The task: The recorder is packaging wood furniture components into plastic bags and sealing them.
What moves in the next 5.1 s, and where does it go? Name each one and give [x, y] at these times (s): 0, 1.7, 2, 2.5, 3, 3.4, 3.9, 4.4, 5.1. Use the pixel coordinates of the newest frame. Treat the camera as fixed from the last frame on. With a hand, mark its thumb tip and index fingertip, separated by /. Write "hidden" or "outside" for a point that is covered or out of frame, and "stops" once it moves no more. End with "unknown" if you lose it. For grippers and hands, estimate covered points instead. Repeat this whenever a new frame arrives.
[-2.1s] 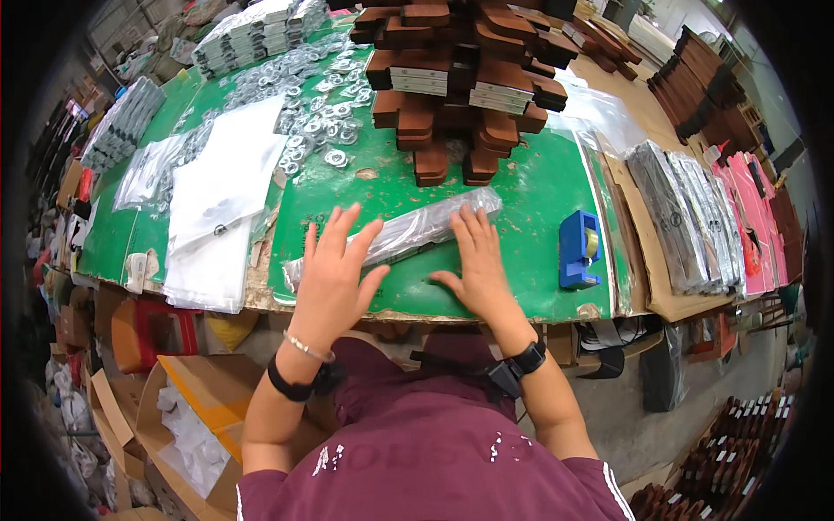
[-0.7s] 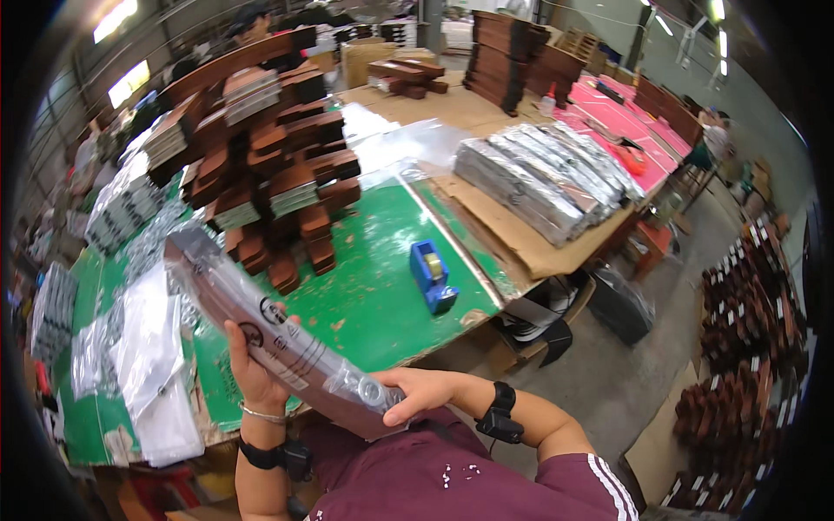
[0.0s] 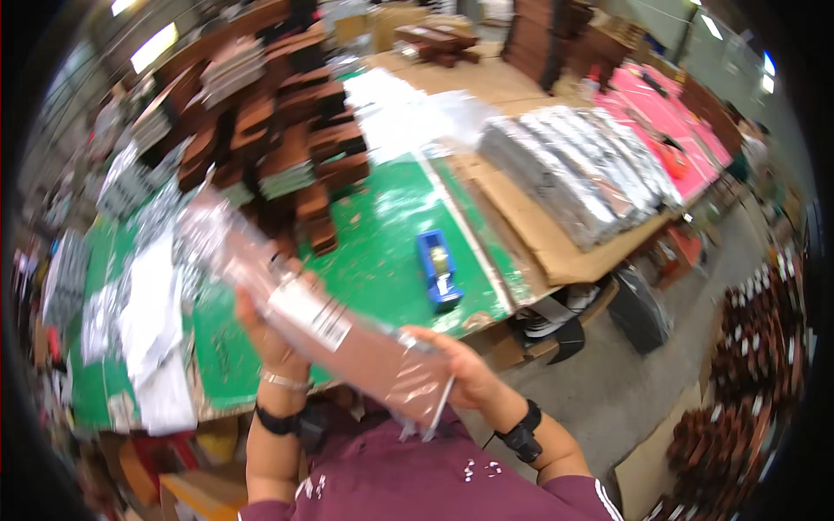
wood parts set sealed in a clear plastic bag: [319, 326] [260, 347] [277, 336] [270, 343] [260, 339] [261, 338] [268, 323] [275, 341] [291, 326]
left hand: [229, 290]/[270, 246] [180, 344]/[215, 312] [188, 337]/[225, 307] [224, 327]/[234, 313] [214, 342]/[229, 306] [239, 330]/[229, 311] [210, 336]/[219, 307] [175, 338]/[197, 313] [182, 322]/[202, 294]
right hand: [451, 359]/[403, 331] [360, 394]/[364, 309] [359, 378]/[359, 323] [355, 390]/[346, 324] [382, 376]/[368, 326] [369, 381]/[360, 332] [390, 359]/[380, 318] [421, 360]/[405, 322] [456, 348]/[428, 316]

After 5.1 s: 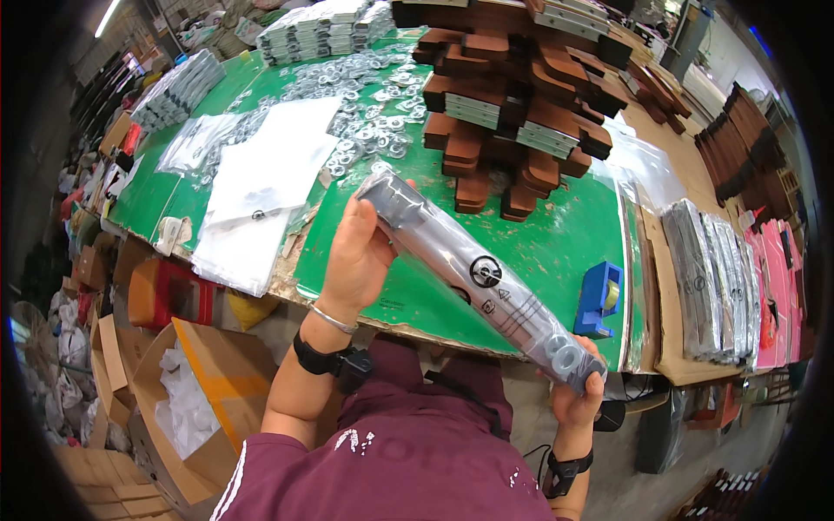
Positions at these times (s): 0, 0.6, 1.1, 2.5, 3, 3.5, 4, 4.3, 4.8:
wood parts set sealed in a clear plastic bag: [480, 274] [556, 316] [621, 298] [658, 275] [665, 271] [664, 264] [671, 270] [667, 269] [699, 311]
left hand: [361, 197]/[390, 181] [391, 259]/[420, 255] [490, 285]/[523, 278] outside unknown
right hand: [597, 377]/[576, 333] [691, 387]/[658, 337] [530, 325]/[520, 302] [680, 326]/[676, 325] [657, 286]/[670, 262] [661, 271]/[669, 250] [660, 318]/[692, 308] [649, 329]/[681, 315] [709, 371]/[709, 358]

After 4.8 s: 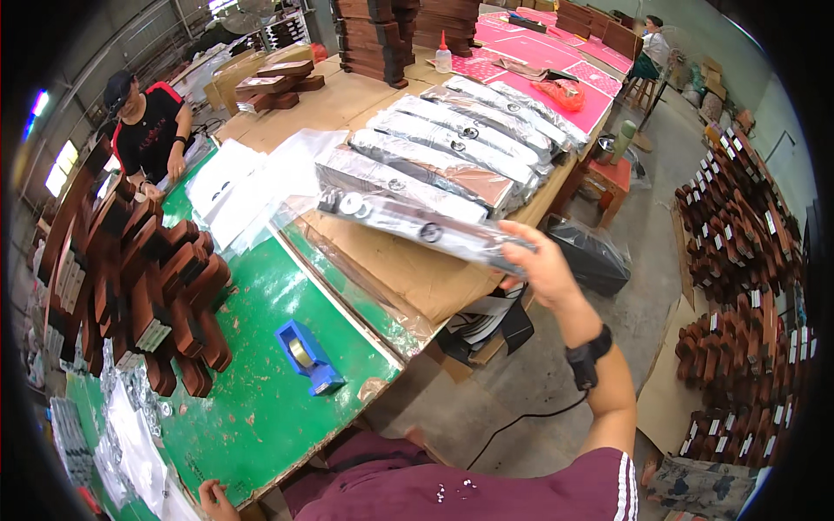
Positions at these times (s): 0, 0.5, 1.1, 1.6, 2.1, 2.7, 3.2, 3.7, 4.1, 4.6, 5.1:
wood parts set sealed in a clear plastic bag: [420, 225] [574, 139] [576, 137] [540, 114] [526, 101] [484, 115] [484, 115] hidden hidden hidden hidden
left hand: [215, 484]/[215, 482] [221, 489]/[218, 486] [227, 498]/[226, 495] [237, 507]/[233, 503] [239, 496]/[236, 493] [211, 512]/[207, 508] [165, 478]/[157, 465] [198, 472]/[212, 440] [210, 475]/[226, 442] [228, 475]/[245, 444] [234, 477]/[237, 428]
right hand: [502, 248]/[497, 228] [641, 186]/[639, 179] [600, 172]/[613, 165] [569, 145]/[590, 153] [576, 134]/[564, 142] [541, 129]/[540, 115] [140, 369]/[116, 358] [145, 398]/[146, 400] [153, 382]/[153, 382] [158, 445]/[149, 438] [109, 393]/[104, 398]

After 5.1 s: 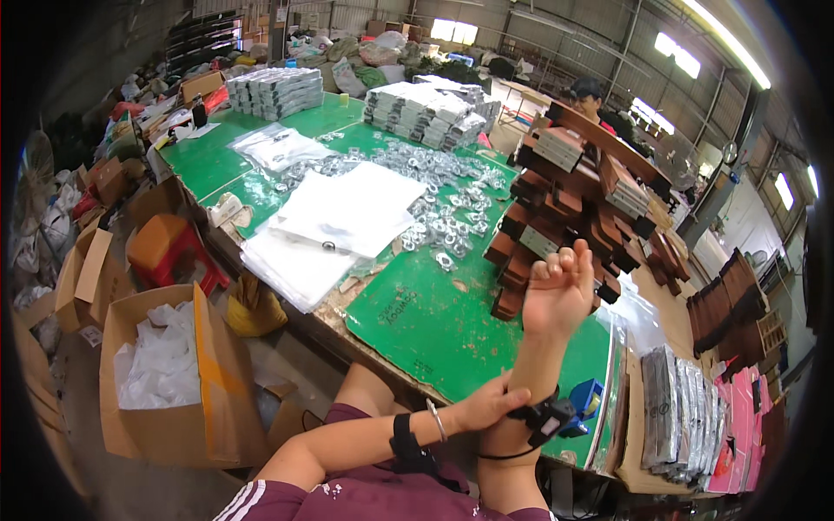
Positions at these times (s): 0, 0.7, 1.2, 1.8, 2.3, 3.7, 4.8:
brown wooden leg with barcode label: [596, 129] [596, 129] [596, 129] [596, 129] hidden [640, 333] [608, 342]
brown wooden leg with metal end: hidden [614, 145] [614, 145] [614, 145] [635, 157] [635, 342] hidden
brown wooden leg with black-edged foot: hidden [611, 151] [611, 151] [611, 151] [632, 161] [630, 347] hidden
left hand: [527, 391]/[540, 375] [475, 344]/[481, 317] [408, 356]/[417, 338] [396, 363]/[407, 343] [397, 361]/[408, 344] [412, 350]/[418, 340] [492, 377]/[511, 394]
right hand: [584, 254]/[576, 245] [619, 264]/[628, 247] [688, 236]/[695, 240] [658, 187]/[680, 174] [664, 189]/[676, 174] [650, 376]/[656, 371] [508, 276]/[493, 272]

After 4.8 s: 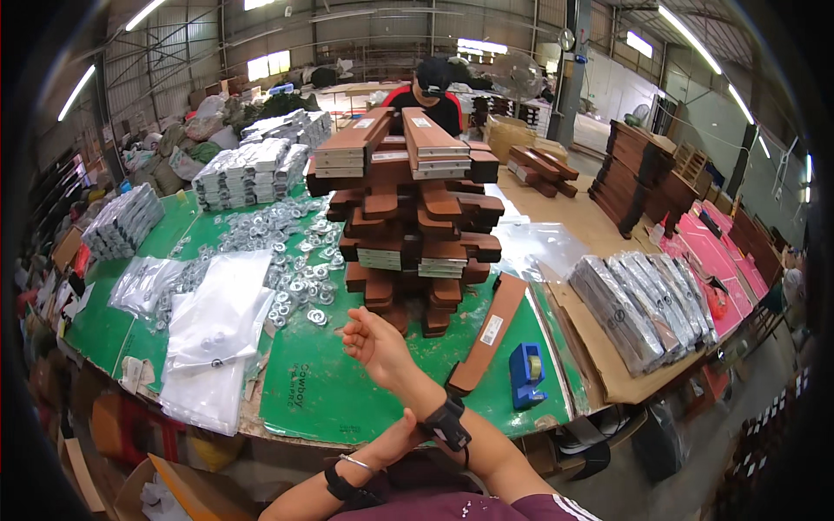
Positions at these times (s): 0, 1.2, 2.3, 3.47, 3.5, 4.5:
brown wooden leg with barcode label: [491, 331] [491, 331] [491, 331] [556, 305] [559, 308] [549, 332]
left hand: [406, 408]/[444, 404] [451, 463]/[453, 398] [455, 442]/[464, 405] [476, 396]/[481, 364] [474, 396]/[480, 364] [150, 464]/[139, 458]
right hand: [362, 311]/[348, 314] [398, 302]/[369, 307] [439, 342]/[455, 326] [565, 332]/[562, 308] [569, 333]/[566, 311] [419, 410]/[407, 397]

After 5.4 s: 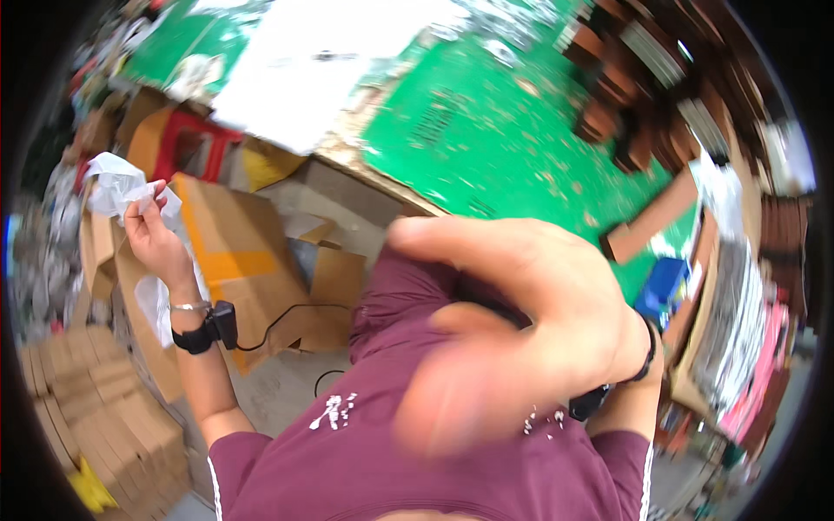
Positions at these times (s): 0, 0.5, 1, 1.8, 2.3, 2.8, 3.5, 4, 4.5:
brown wooden leg with metal end: [655, 216] [655, 216] [655, 216] [655, 216] [655, 216] [664, 234] [600, 207] [502, 162] [502, 143]
small translucent plastic bag: [120, 186] [531, 159] [519, 131] [550, 139] [551, 154] stops
left hand: [147, 197]/[153, 193] [505, 191]/[510, 181] [504, 188]/[504, 179] [465, 193]/[464, 185] [502, 234]/[517, 195] [508, 248]/[515, 187] [510, 255]/[532, 211] [493, 270]/[509, 232] [442, 212]/[451, 179]
right hand: [451, 317]/[396, 263] [484, 426]/[534, 315] [490, 342]/[492, 276] [528, 202]/[561, 161] [593, 188]/[612, 178] [637, 238]/[661, 234] [565, 326]/[578, 305] [519, 233]/[510, 192] [542, 227]/[535, 182]

